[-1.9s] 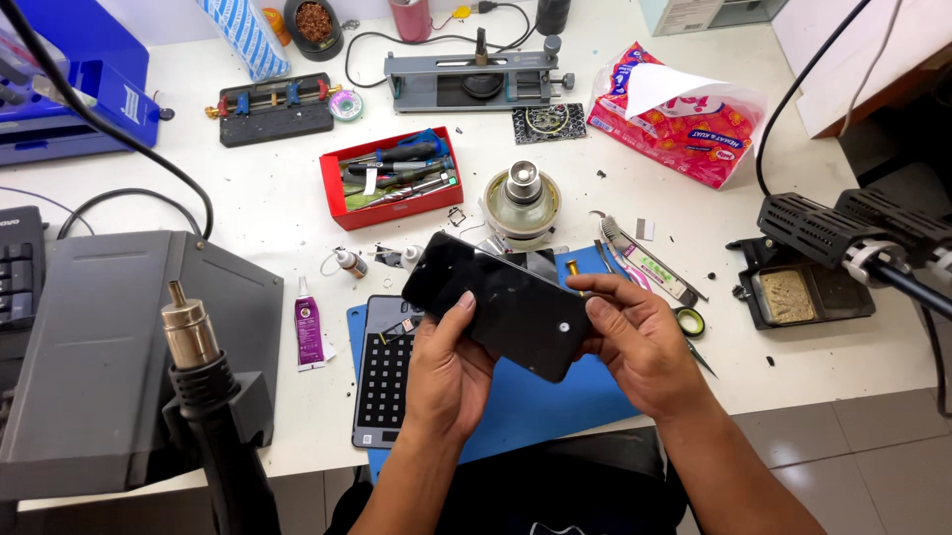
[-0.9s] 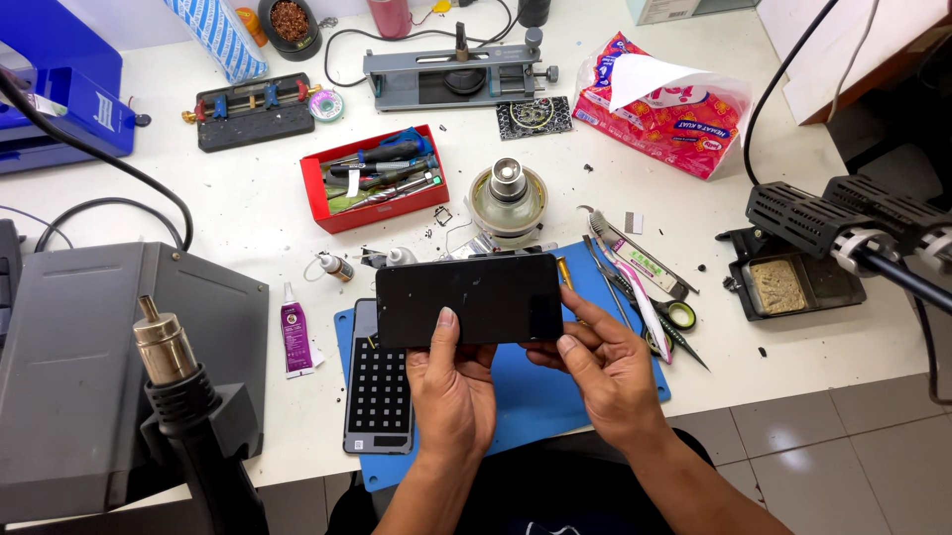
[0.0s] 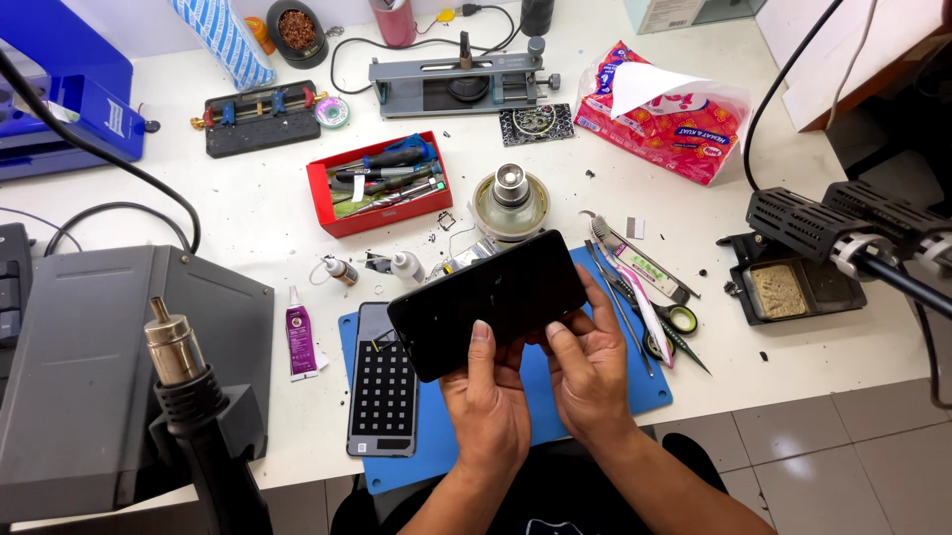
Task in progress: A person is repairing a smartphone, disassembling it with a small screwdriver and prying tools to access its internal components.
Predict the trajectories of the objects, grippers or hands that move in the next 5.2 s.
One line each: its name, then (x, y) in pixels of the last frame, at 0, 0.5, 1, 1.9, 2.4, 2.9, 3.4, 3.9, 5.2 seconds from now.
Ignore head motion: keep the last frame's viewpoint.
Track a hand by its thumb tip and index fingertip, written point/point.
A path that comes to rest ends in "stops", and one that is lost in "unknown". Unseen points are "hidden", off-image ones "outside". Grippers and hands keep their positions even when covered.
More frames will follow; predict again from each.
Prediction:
black smartphone: (488, 305) (489, 300) (490, 304) (495, 314) (487, 305) (486, 305) (484, 303) (482, 303) (501, 325)
left hand: (481, 326)/(476, 296) (480, 322)/(473, 297) (479, 327)/(463, 298) (472, 325)/(474, 307) (459, 300)/(455, 262) (456, 303)/(453, 274) (456, 307)/(449, 274) (459, 300)/(453, 264) (485, 312)/(494, 289)
right hand: (552, 325)/(578, 265) (574, 314)/(581, 267) (594, 317)/(587, 283) (601, 330)/(593, 286) (578, 349)/(576, 321) (575, 340)/(578, 295) (580, 327)/(575, 299) (580, 346)/(571, 332) (559, 370)/(549, 355)

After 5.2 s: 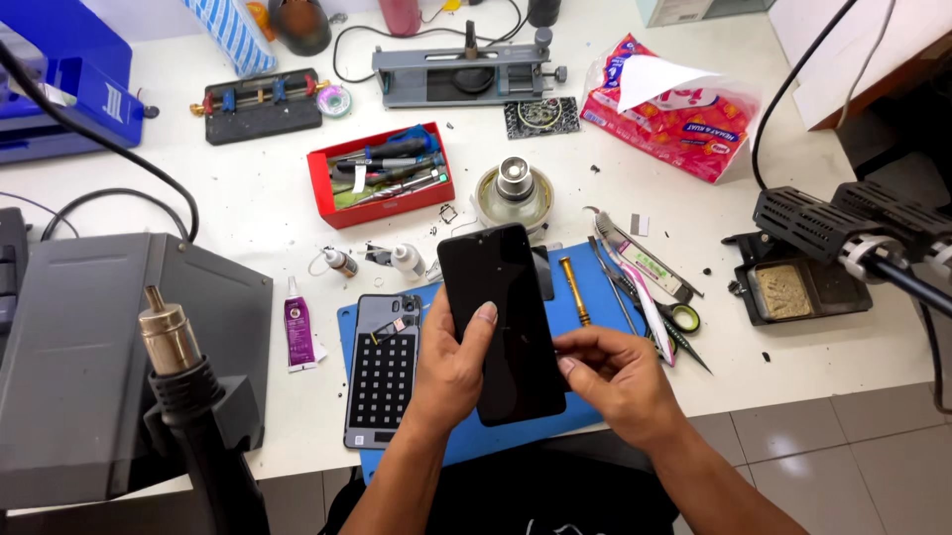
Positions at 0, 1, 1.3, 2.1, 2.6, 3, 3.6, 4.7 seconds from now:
black smartphone: (501, 324) (504, 331) (505, 334) (522, 341) (518, 343) (518, 341) (518, 341) (544, 340)
left hand: (485, 311)/(495, 287) (498, 307)/(499, 291) (500, 309)/(500, 291) (528, 313)/(528, 284) (522, 310)/(524, 284) (521, 309)/(523, 282) (530, 318)/(533, 284) (560, 378)/(526, 281)
right hand: (558, 370)/(549, 355) (550, 362)/(539, 354) (558, 338)/(544, 323) (566, 292)/(550, 250) (563, 296)/(545, 250) (559, 298)/(541, 248) (575, 289)/(559, 261) (589, 326)/(569, 310)

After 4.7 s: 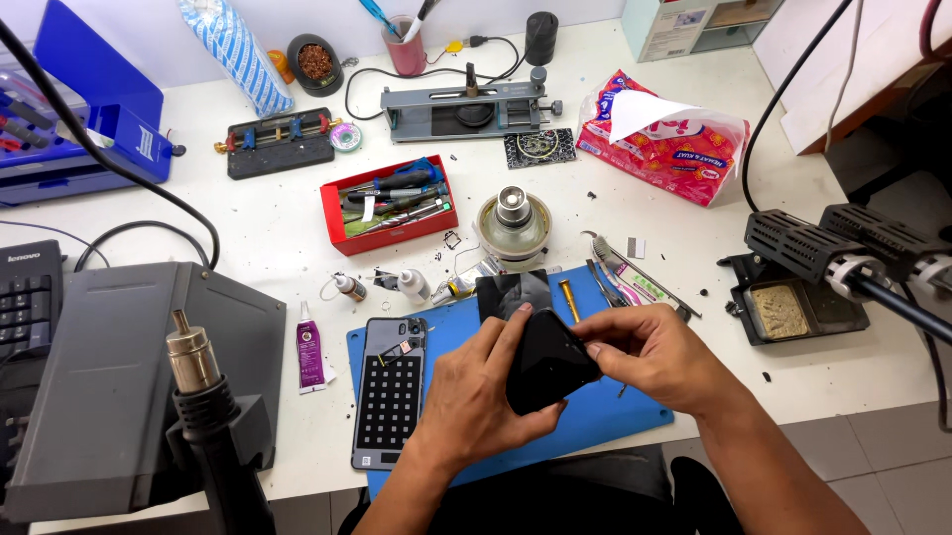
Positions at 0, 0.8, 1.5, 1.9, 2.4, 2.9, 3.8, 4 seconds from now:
black smartphone: (544, 361) (480, 360) (500, 360) (512, 370) (513, 379) (506, 377) stops
black phone midframe: hidden (483, 360) (500, 360) (512, 370) (513, 379) (506, 377) stops
left hand: (560, 399)/(525, 305) (475, 350)/(502, 323) (455, 366)/(464, 329) (449, 381)/(433, 345) (463, 391)/(461, 368) (457, 388)/(448, 367) (449, 418)/(471, 432) (457, 417)/(472, 444)
right hand: (588, 347)/(569, 333) (512, 445)/(514, 346) (529, 430)/(542, 330) (553, 428)/(541, 332) (567, 426)/(532, 343) (563, 425)/(523, 346) (552, 429)/(535, 334) (553, 430)/(535, 334)

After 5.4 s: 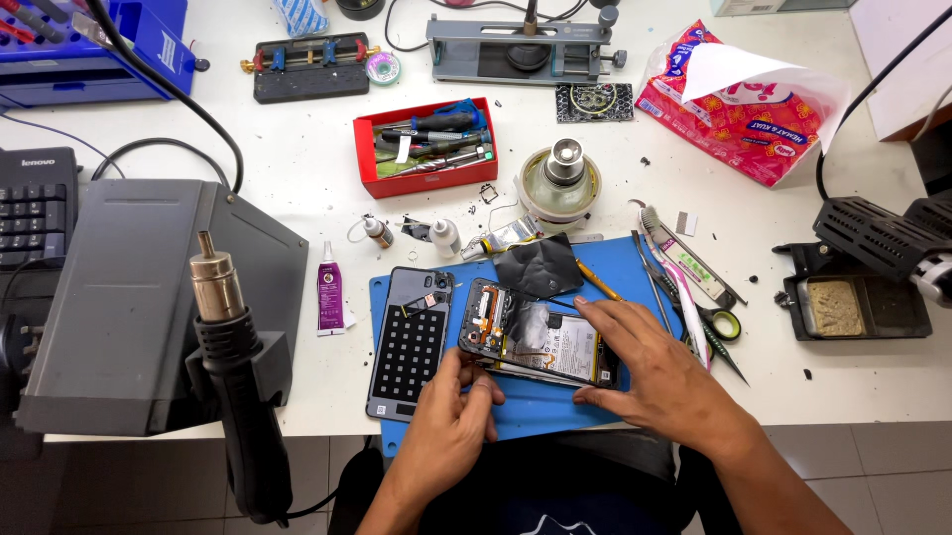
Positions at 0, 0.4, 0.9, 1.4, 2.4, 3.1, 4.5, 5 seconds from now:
black phone midframe: (537, 334) (536, 327) (541, 317) (532, 309) (457, 317) (437, 314) (412, 336) (414, 333)
left hand: (486, 377)/(498, 356) (473, 367)/(456, 344) (462, 317)/(461, 287) (455, 299)/(463, 292) (467, 371)/(360, 301) (456, 370)/(342, 316) (436, 376)/(346, 343) (447, 375)/(352, 339)
right hand: (575, 401)/(576, 301) (577, 394)/(574, 297) (606, 359)/(579, 302) (616, 307)/(594, 269) (565, 345)/(560, 277) (565, 388)/(552, 305) (569, 381)/(557, 292) (562, 378)/(542, 297)

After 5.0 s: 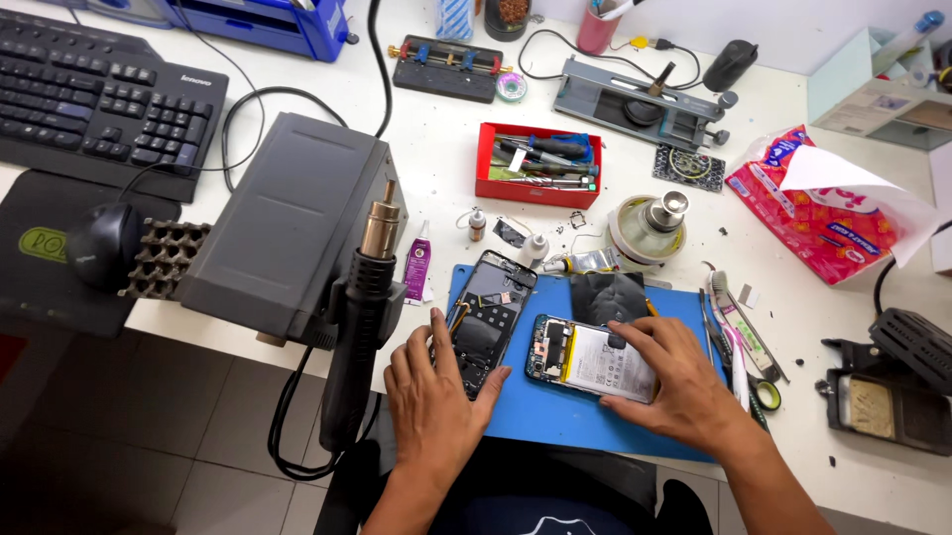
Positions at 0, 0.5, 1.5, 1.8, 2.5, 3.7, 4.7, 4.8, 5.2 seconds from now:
left hand: (508, 368)/(433, 311) (552, 361)/(543, 332) (578, 330)/(556, 331) (579, 329)/(551, 331) (563, 357)/(562, 354) (561, 346)/(558, 346) (567, 373)/(569, 371) (568, 372)/(570, 368) (561, 379)/(571, 371)
right hand: (607, 401)/(611, 323) (611, 406)/(615, 331) (628, 391)/(634, 331) (629, 391)/(635, 331) (622, 396)/(638, 330) (627, 392)/(634, 327) (587, 396)/(600, 332) stops

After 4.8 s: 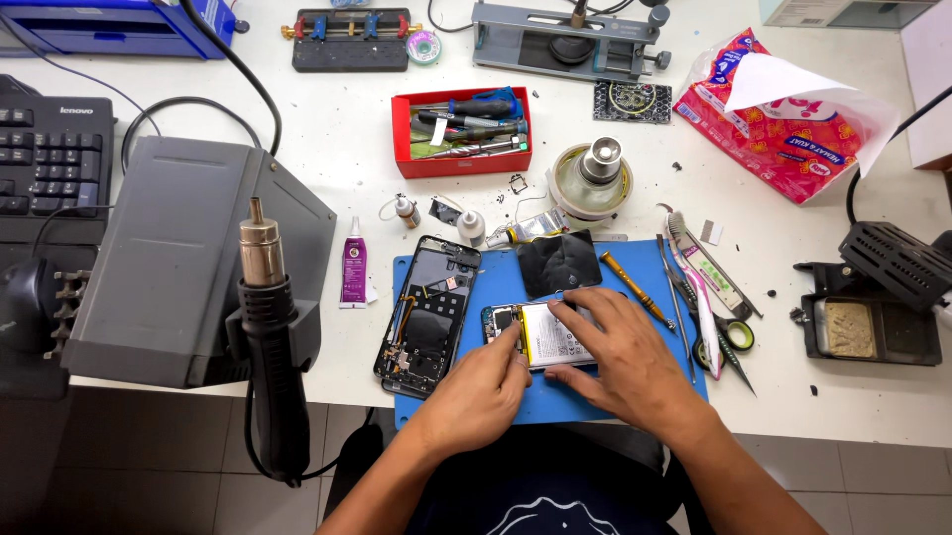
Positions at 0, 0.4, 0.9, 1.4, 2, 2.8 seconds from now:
left hand: (520, 353)/(528, 345) (514, 361)/(529, 347) (514, 359)/(518, 348) (514, 354)/(503, 361) (511, 366)/(510, 355) (519, 374)/(518, 343)

